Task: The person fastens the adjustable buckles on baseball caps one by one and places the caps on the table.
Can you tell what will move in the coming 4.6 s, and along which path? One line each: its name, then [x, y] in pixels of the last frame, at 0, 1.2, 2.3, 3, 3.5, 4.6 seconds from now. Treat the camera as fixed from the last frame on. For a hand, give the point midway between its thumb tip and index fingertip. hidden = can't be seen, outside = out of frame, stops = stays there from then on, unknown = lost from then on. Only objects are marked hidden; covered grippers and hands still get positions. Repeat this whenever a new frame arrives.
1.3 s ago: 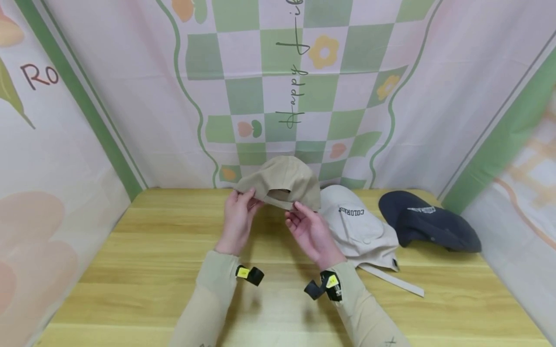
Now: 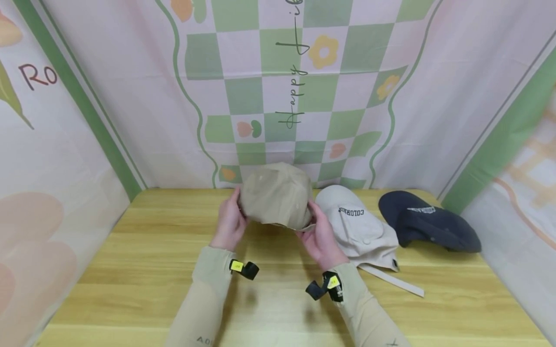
khaki baseball cap: [276, 195] [268, 197] [247, 190] [230, 180] [208, 164] [177, 196]
left hand: [256, 186] [245, 186] [223, 179] [204, 176] [179, 158] [155, 186]
right hand: [316, 200] [316, 200] [299, 193] [284, 179] [265, 164] [228, 200]

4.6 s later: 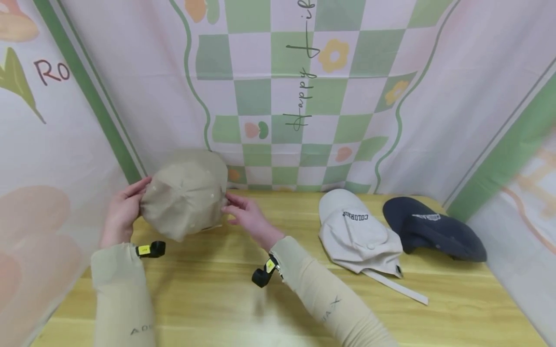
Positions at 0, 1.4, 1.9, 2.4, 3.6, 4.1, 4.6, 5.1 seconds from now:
khaki baseball cap: [184, 195] [176, 212] [175, 220] [168, 218] stops
left hand: [161, 183] [154, 201] [154, 203] [153, 188] [180, 159] [198, 162] [216, 168] [233, 177]
right hand: [234, 200] [223, 229] [222, 233] [226, 227] [259, 192] [280, 181] [304, 177] [322, 179]

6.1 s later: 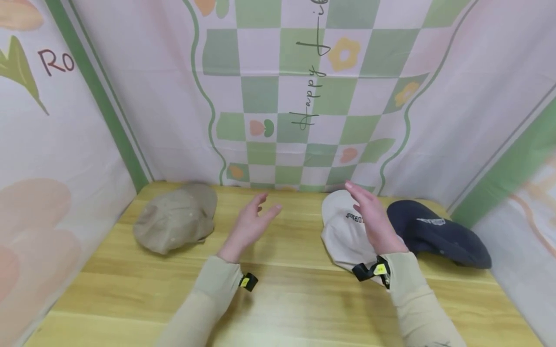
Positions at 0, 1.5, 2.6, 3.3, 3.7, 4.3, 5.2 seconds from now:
white baseball cap with black lettering: [350, 232] [350, 232] [356, 238] [356, 238] [354, 233] [348, 221] [342, 215]
left hand: [285, 199] [331, 235] [344, 236] [340, 231] [338, 227] [323, 211] [315, 200]
right hand: [360, 183] [394, 206] [394, 217] [386, 218] [385, 214] [384, 207] [375, 205]

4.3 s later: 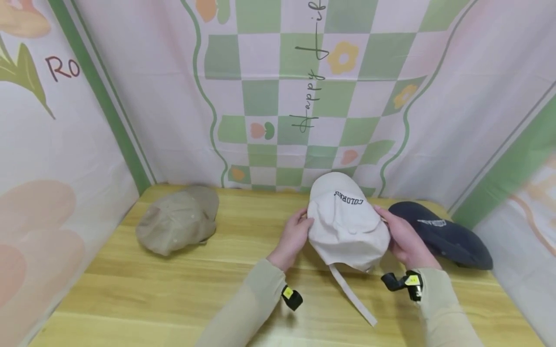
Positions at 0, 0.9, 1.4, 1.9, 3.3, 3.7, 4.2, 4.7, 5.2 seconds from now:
white baseball cap with black lettering: [347, 222] [340, 216] [332, 211] [323, 212] [310, 207] [309, 212] [305, 204] [306, 200] [308, 197]
left hand: [323, 213] [315, 201] [308, 202] [299, 211] [286, 205] [287, 210] [283, 204] [288, 205] [292, 205]
right hand: [383, 208] [374, 206] [373, 204] [365, 207] [355, 214] [352, 212] [350, 210] [349, 209] [349, 205]

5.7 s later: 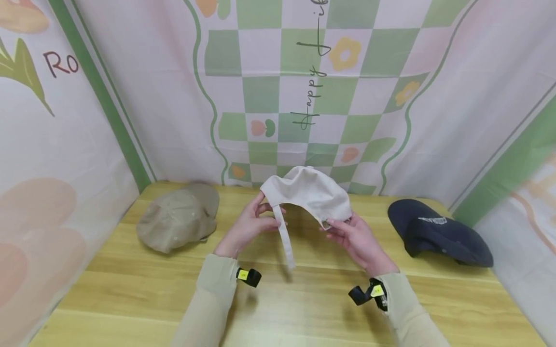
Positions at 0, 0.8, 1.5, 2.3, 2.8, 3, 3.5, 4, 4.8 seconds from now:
left hand: [292, 203] [295, 205] [297, 205] [297, 204] [300, 206] [303, 208] [305, 217] [312, 214] [311, 204]

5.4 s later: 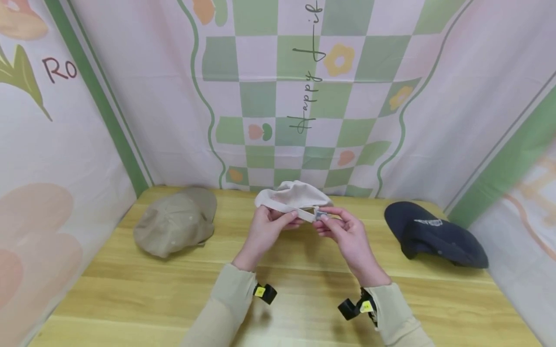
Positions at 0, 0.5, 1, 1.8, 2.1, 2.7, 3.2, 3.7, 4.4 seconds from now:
right hand: [333, 213] [329, 213] [327, 214] [324, 216] stops

